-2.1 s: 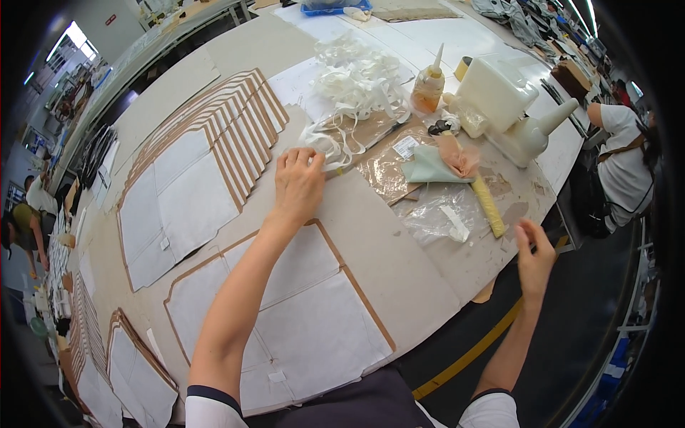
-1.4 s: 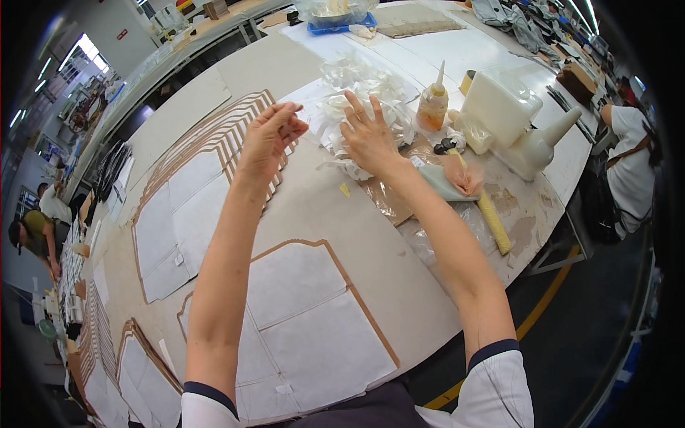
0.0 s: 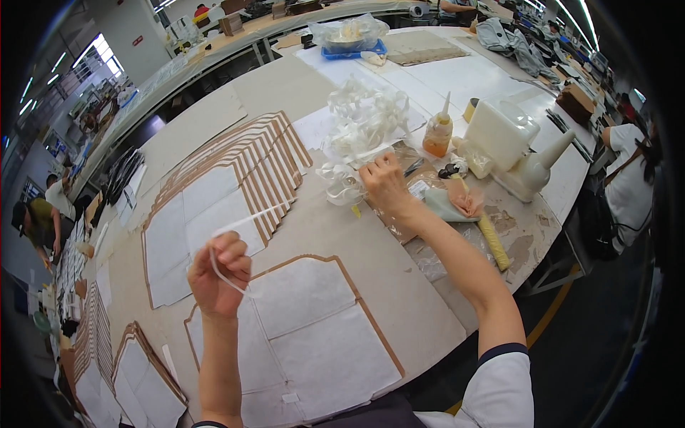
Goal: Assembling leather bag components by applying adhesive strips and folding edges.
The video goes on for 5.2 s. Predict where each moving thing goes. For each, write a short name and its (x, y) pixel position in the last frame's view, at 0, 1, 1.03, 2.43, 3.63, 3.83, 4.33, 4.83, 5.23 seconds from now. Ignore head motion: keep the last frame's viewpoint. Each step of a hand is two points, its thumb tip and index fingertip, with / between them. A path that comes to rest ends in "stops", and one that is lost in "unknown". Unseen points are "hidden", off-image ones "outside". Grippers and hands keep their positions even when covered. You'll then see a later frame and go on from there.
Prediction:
white adhesive strip: (238, 225) (363, 307) (359, 310) (233, 331) (237, 303) (250, 295) stops
left hand: (205, 243)/(212, 245) (345, 329)/(344, 328) (341, 331)/(341, 328) (225, 344)/(230, 347) (212, 310)/(215, 313) (230, 304)/(232, 308) (229, 297)/(227, 300) stops
right hand: (367, 179)/(365, 172) (352, 222)/(354, 206) (352, 217)/(355, 203) (349, 281)/(353, 280) (262, 293)/(273, 294) (268, 284)/(278, 288) (264, 279)/(274, 278) stops

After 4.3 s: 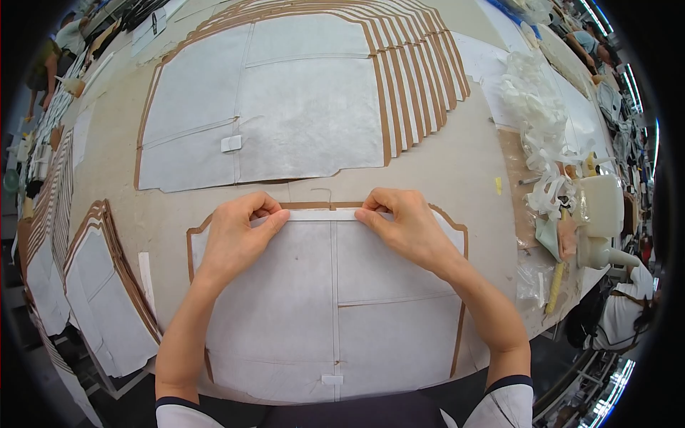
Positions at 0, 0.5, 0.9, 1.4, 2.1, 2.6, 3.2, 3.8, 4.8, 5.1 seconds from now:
white adhesive strip: (323, 215) (324, 215) (323, 214) (321, 215) (324, 213) (333, 214) (343, 214) (343, 214) (351, 213) (350, 212)
left hand: (284, 213)/(276, 215) (285, 214)/(273, 220) (283, 212)/(273, 217) (283, 214)/(272, 220) (284, 211)/(286, 196) (320, 263)/(330, 230) (329, 266)/(337, 223) (396, 267)/(410, 222) (415, 264)/(436, 227) (416, 271)/(437, 229)
right hand: (360, 211)/(369, 213) (361, 214)/(371, 216) (359, 211)/(370, 216) (361, 210)/(367, 212) (356, 212)/(367, 214) (443, 227)/(443, 233) (435, 216)/(441, 227) (429, 215)/(437, 226) (451, 232)/(453, 241) (454, 233)/(455, 241)

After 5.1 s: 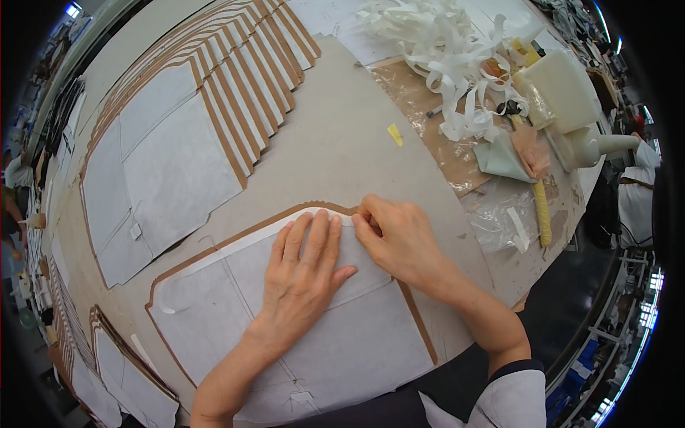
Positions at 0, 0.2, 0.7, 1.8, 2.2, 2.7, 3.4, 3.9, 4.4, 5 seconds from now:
white adhesive strip: (233, 248) (233, 247) (242, 243) (250, 239) (269, 237) (273, 241) (280, 229) (280, 226) (279, 225) (275, 220)
left hand: (342, 270)/(335, 222) (351, 274)/(345, 224) (360, 269)/(357, 227) (213, 306)/(212, 299) (176, 288)/(177, 291) (172, 282)/(172, 289) (169, 282)/(169, 287) (160, 297)/(165, 300) (161, 295)/(166, 300) (158, 307)/(165, 309)
right hand: (359, 217)/(368, 223) (359, 217)/(369, 222) (386, 227)/(370, 214) (248, 262)/(230, 258) (254, 280)/(224, 263) (252, 291)/(220, 265) (194, 298)/(173, 280) (201, 296)/(170, 279) (198, 297)/(169, 279) (192, 301)/(166, 286)

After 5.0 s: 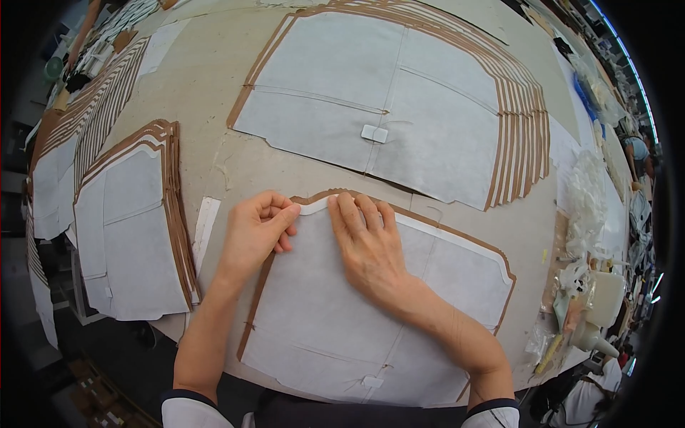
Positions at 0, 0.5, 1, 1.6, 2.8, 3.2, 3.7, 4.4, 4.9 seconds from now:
white-lined brown leather panel: (380, 303) (380, 303) (380, 303) (382, 305) (128, 232) stops
white-lined brown leather panel: (380, 104) (380, 104) (380, 104) (380, 104) (380, 104) (387, 92) (380, 38) (364, 236) (411, 295)
white adhesive strip: (423, 227) (422, 223) (414, 212) (115, 158) stops
left hand: (298, 207)/(296, 213) (298, 204)/(294, 213) (276, 245)/(276, 235) (263, 276)/(260, 250) (77, 224)/(71, 218) (349, 186)/(362, 169) (333, 36)/(343, 43) (400, 361)/(400, 361) (415, 402)/(412, 393)
right hand: (346, 235)/(339, 201) (333, 240)/(322, 206) (322, 244)/(312, 207) (393, 282)/(403, 246) (209, 235)/(208, 228) (490, 194)/(489, 186) (470, 176)/(472, 165) (513, 260)/(470, 248) (482, 317)/(491, 293)

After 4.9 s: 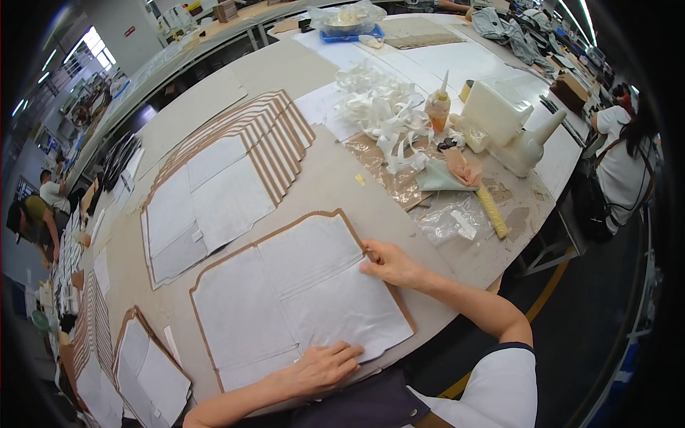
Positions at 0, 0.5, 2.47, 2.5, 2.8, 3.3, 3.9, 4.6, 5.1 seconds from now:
white adhesive strip: hidden hidden (269, 308) (266, 307) (279, 291) (256, 290) (259, 252) stops
left hand: (361, 368)/(352, 362) (378, 120)/(374, 111) (218, 308)/(218, 299) (245, 308)/(249, 300) (254, 302)/(261, 304) (244, 292)/(250, 294) (244, 257)/(243, 266) (243, 260)/(241, 269) (246, 264)/(239, 270)
right hand: (360, 266)/(357, 244) (398, 139)/(400, 134) (284, 306)/(286, 308) (283, 306)/(285, 308) (308, 282)/(310, 277) (256, 283)/(243, 251) (270, 243)/(280, 243) stops

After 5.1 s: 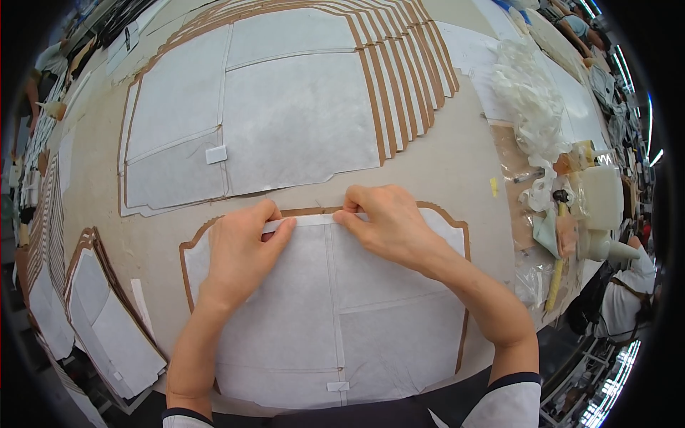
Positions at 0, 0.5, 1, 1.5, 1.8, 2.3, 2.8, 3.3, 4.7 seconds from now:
white adhesive strip: (316, 220) (328, 220) (333, 219) (338, 216) (336, 219) (347, 217) (353, 217) (351, 216) (322, 217)
left hand: (289, 228)/(276, 235) (309, 250)/(318, 229) (296, 254)/(320, 226) (333, 255)/(360, 221) (394, 250)/(413, 219) (399, 249)/(421, 217) (404, 251)/(433, 225) (410, 254)/(441, 228) (275, 216)/(269, 204)
right hand: (339, 216)/(355, 216) (417, 231)/(424, 230) (427, 217)/(434, 221) (424, 212)/(433, 220) (422, 210)/(428, 218) (449, 229)/(452, 234) (453, 232)/(454, 239) (458, 230)/(459, 235) (358, 234)/(348, 229)

